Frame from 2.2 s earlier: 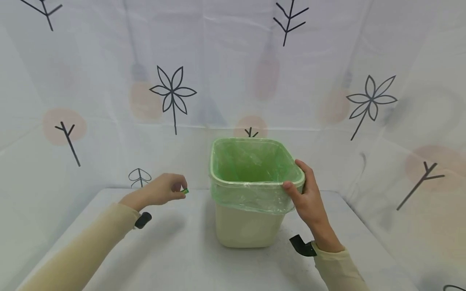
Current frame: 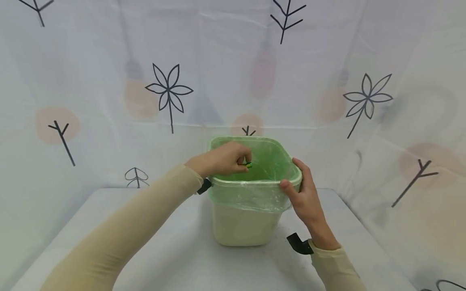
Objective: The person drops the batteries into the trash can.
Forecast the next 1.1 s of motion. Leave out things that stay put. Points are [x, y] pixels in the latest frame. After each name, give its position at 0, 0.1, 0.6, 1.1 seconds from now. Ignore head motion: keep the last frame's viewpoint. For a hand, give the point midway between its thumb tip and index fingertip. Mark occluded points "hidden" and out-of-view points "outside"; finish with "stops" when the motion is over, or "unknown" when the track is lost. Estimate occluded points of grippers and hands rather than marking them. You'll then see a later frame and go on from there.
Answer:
left hand: [255, 169] [255, 169] [256, 168] [241, 153]

